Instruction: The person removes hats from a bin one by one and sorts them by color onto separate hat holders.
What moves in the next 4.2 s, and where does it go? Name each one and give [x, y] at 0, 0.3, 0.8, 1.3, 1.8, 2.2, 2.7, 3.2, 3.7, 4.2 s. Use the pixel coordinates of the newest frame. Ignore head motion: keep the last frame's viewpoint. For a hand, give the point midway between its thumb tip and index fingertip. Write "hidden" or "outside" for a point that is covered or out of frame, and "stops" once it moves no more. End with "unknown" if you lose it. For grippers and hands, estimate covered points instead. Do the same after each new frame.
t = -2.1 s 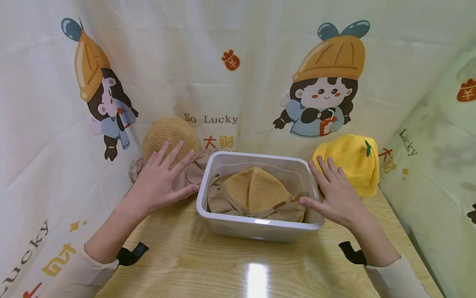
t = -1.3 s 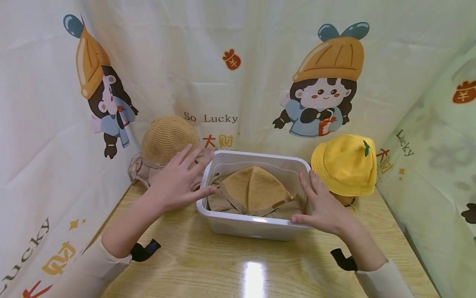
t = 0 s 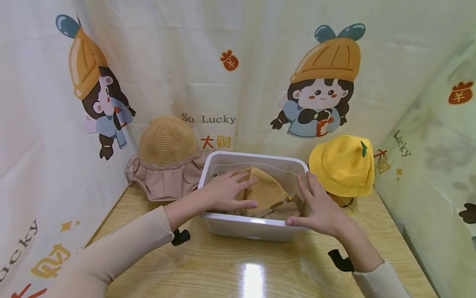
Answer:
straw hat with khaki fabric brim: [260, 195] [260, 195] [260, 194] [262, 194] [261, 191] [260, 188] [261, 185] [260, 181] [249, 165] [228, 153]
left hand: [256, 193] [257, 194] [257, 193] [255, 191] [251, 183] [249, 169] [251, 170] [253, 166] [244, 142] [222, 120]

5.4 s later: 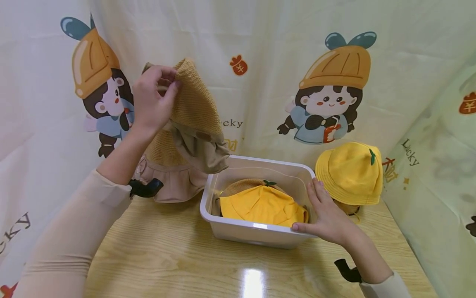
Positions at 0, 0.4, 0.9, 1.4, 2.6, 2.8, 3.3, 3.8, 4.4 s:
straw hat with khaki fabric brim: [190, 116] [178, 121] [179, 125] [179, 127] [178, 124] [177, 126] [174, 133] [171, 141] [178, 141]
left hand: [175, 74] [166, 82] [166, 87] [166, 89] [164, 92] [158, 88] [150, 94] [149, 106] [181, 123]
right hand: [302, 205] [302, 206] [264, 167] [208, 108] [194, 98] [196, 95] [197, 103] [194, 117] [197, 121]

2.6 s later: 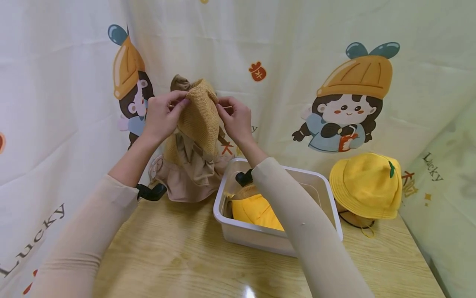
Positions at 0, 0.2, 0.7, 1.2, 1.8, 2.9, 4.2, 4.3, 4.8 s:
straw hat with khaki fabric brim: [199, 127] [198, 128] [194, 134] [190, 142] [196, 141] [189, 146] [190, 149] stops
left hand: [187, 95] [182, 92] [174, 98] [172, 108] [202, 125] [189, 130] [192, 138] [191, 138] [187, 142]
right hand: [214, 102] [217, 99] [217, 107] [213, 119] [215, 123] [184, 118] [188, 128] [189, 128] [188, 133]

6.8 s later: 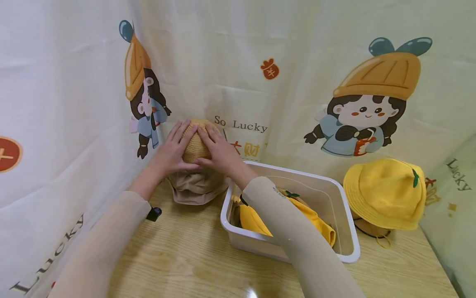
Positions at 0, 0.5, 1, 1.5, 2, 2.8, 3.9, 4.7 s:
yellow bucket hat with green sprout: [257, 221] [257, 221] [257, 221] [257, 221] [257, 221] [286, 220] [288, 223] [299, 218]
left hand: [196, 147] [198, 147] [217, 155] [247, 208] [255, 219] [253, 216] [251, 214] [250, 214]
right hand: [195, 144] [203, 144] [243, 148] [270, 185] [289, 206] [287, 206] [288, 206] [298, 189]

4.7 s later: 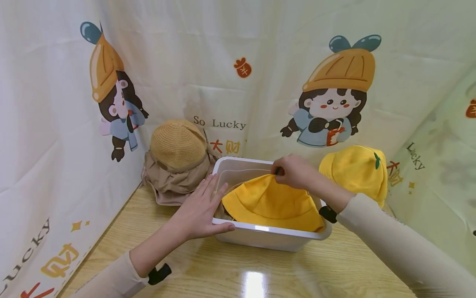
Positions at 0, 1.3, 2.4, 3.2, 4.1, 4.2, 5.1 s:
yellow bucket hat with green sprout: [273, 204] [301, 165] [347, 140] [382, 132] [392, 127] [394, 125] [384, 131]
right hand: [275, 179] [315, 135] [376, 109] [421, 95] [438, 93] [439, 92] [429, 98]

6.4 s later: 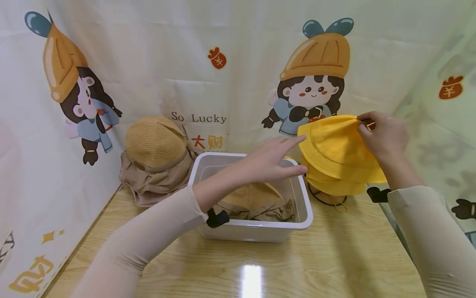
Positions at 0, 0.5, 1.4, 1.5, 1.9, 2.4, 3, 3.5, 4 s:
yellow bucket hat with green sprout: [343, 149] [342, 151] [342, 152] [341, 153] [339, 153] stops
left hand: [308, 152] [329, 134] [347, 146] [345, 149] [337, 154] [337, 155] [329, 154] [326, 159] [331, 151]
right hand: [365, 119] [361, 122] [363, 132] [361, 134] [357, 141] [358, 147] [351, 142] [349, 141] [364, 132]

